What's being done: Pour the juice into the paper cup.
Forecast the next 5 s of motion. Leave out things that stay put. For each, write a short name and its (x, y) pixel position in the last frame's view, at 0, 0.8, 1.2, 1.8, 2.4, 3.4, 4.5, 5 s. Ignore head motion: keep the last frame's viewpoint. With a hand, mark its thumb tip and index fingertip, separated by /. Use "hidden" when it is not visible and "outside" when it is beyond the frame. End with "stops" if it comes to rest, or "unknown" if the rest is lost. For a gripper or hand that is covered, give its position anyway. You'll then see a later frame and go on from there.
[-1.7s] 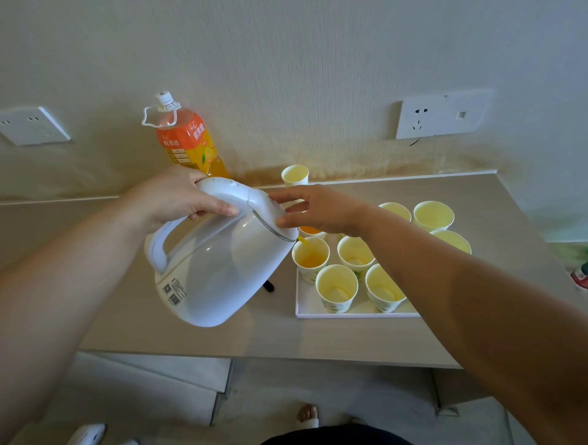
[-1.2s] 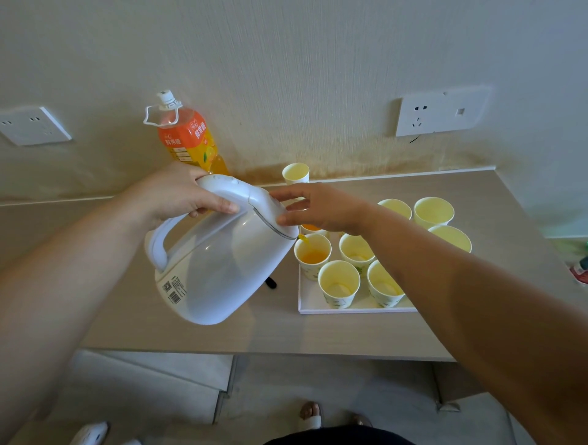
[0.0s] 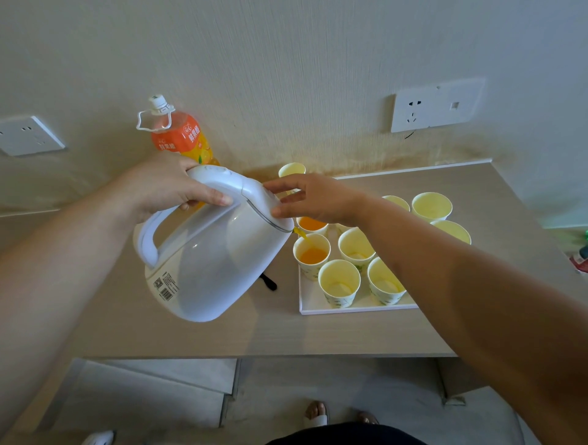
white electric kettle: (218, 246) (214, 245) (215, 245) (216, 244) (216, 242) (221, 241) (251, 264) (248, 276)
left hand: (236, 203)/(216, 191) (231, 199)/(209, 191) (232, 198)/(211, 191) (236, 201)/(213, 190) (241, 201)/(212, 190) (240, 195)/(216, 188) (259, 233)/(241, 211) (268, 237)/(246, 225)
right hand: (271, 213)/(263, 186) (269, 213)/(261, 186) (270, 213)/(262, 185) (271, 212)/(263, 184) (272, 209)/(264, 182) (276, 209)/(268, 183) (288, 227)/(280, 193) (301, 248)/(292, 214)

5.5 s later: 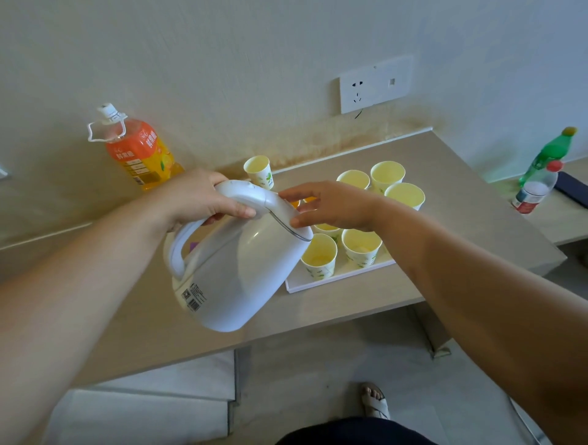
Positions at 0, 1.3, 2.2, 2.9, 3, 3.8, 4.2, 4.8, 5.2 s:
white electric kettle: (239, 256) (223, 255) (218, 248) (216, 245) (215, 245) (211, 238) (211, 234) stops
left hand: (257, 213)/(238, 206) (247, 210)/(223, 203) (245, 202)/(218, 193) (244, 199)/(216, 191) (242, 199)/(214, 191) (241, 193)/(213, 186) (242, 191)/(216, 183) stops
right hand: (290, 226)/(277, 197) (282, 228)/(268, 192) (277, 224)/(267, 184) (278, 221)/(267, 182) (276, 220)/(266, 182) (274, 215)/(265, 178) (274, 211)/(265, 177) stops

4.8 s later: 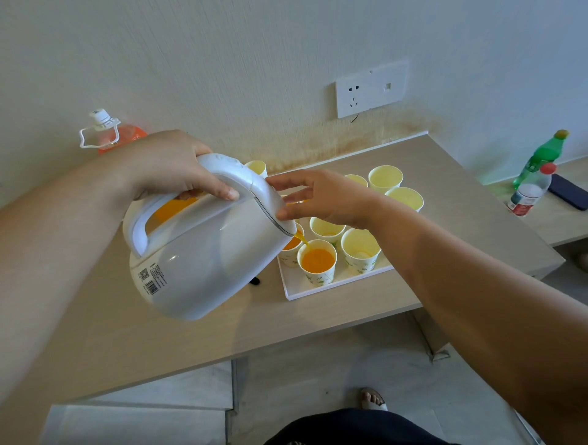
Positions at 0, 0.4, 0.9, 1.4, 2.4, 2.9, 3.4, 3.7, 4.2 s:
white electric kettle: (210, 240) (211, 241) (225, 250) (247, 253) (256, 211) (255, 212) (250, 210) (251, 211) (247, 207)
left hand: (244, 196)/(212, 189) (244, 198)/(214, 188) (250, 209)/(229, 200) (248, 211)/(236, 199) (281, 160)/(259, 156) (288, 170)/(264, 163) (285, 166)/(264, 159) (288, 170)/(262, 163) (285, 164)/(259, 157)
right hand: (275, 216)/(266, 181) (277, 218)/(267, 182) (282, 226)/(272, 194) (284, 208)/(273, 184) (304, 177)/(296, 160) (309, 182)/(299, 165) (307, 183)/(298, 163) stops

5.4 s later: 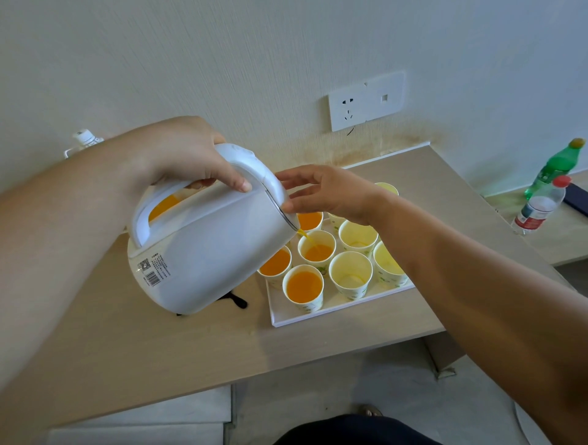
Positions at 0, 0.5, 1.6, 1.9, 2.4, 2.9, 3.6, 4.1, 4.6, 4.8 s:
white electric kettle: (210, 233) (208, 232) (208, 229) (208, 228) (208, 226) (205, 227) (207, 227) (224, 237) (246, 245) (249, 249)
left hand: (255, 189)/(225, 180) (254, 188)/(225, 178) (259, 188)/(236, 179) (261, 188)/(235, 179) (260, 187)/(234, 178) (257, 187)/(234, 178) (259, 188)/(232, 177) (257, 192)/(231, 185) (267, 197)/(239, 190) (281, 203)/(252, 192)
right hand: (282, 207)/(271, 180) (281, 208)/(271, 178) (284, 210)/(274, 179) (286, 211)/(276, 179) (286, 210)/(277, 176) (284, 210)/(273, 176) (285, 211)/(274, 176) (288, 208)/(278, 182) (296, 195)/(290, 172) (310, 212)/(300, 186)

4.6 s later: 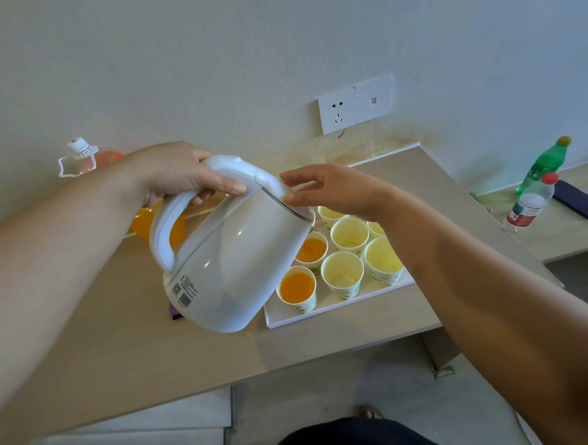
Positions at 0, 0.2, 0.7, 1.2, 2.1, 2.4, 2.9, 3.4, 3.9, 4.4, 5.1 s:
white electric kettle: (236, 247) (239, 251) (251, 258) (256, 256) (249, 249) (248, 247) (248, 244) (250, 243) (248, 238) (250, 238) (256, 238)
left hand: (253, 199)/(228, 193) (268, 205)/(241, 195) (297, 210)/(281, 200) (313, 214)/(291, 204) (312, 216)/(286, 202) (312, 214)/(286, 198) (311, 211)/(285, 196) (315, 211)/(288, 195) (314, 207)/(289, 191) (319, 208)/(293, 191) (329, 210)/(302, 193)
right hand: (285, 197)/(280, 175) (299, 213)/(290, 189) (327, 233)/(313, 210) (335, 240)/(321, 215) (331, 242)/(320, 213) (331, 239)/(321, 211) (331, 235)/(318, 206) (332, 235)/(320, 209) (333, 235)/(319, 208) (337, 239)/(323, 206) (341, 242)/(327, 210)

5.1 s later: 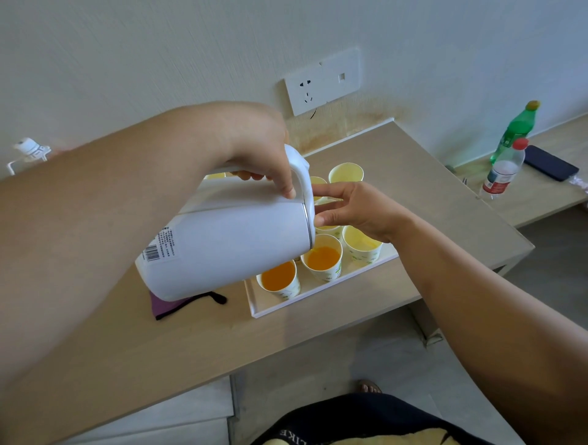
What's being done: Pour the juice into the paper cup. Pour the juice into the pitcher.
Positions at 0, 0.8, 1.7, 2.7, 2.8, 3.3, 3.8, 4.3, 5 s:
white electric kettle: (225, 228) (227, 227) (232, 224) (215, 225) (197, 225) (105, 229) (138, 200) (159, 210) (149, 208)
left hand: (297, 192)/(267, 177) (300, 193)/(272, 179) (307, 190)/(281, 173) (248, 173)/(212, 170) (216, 174)/(174, 174) (54, 224)/(33, 201) (110, 201)/(97, 186) (127, 218)/(119, 201) (131, 209)/(129, 189)
right hand: (314, 224)/(299, 193) (316, 225)/(302, 193) (321, 222)/(305, 193) (281, 186)/(271, 167) (251, 171)/(242, 157) (119, 162)/(124, 126) (148, 175)/(167, 186) (154, 207)/(179, 201) (178, 202)/(190, 190)

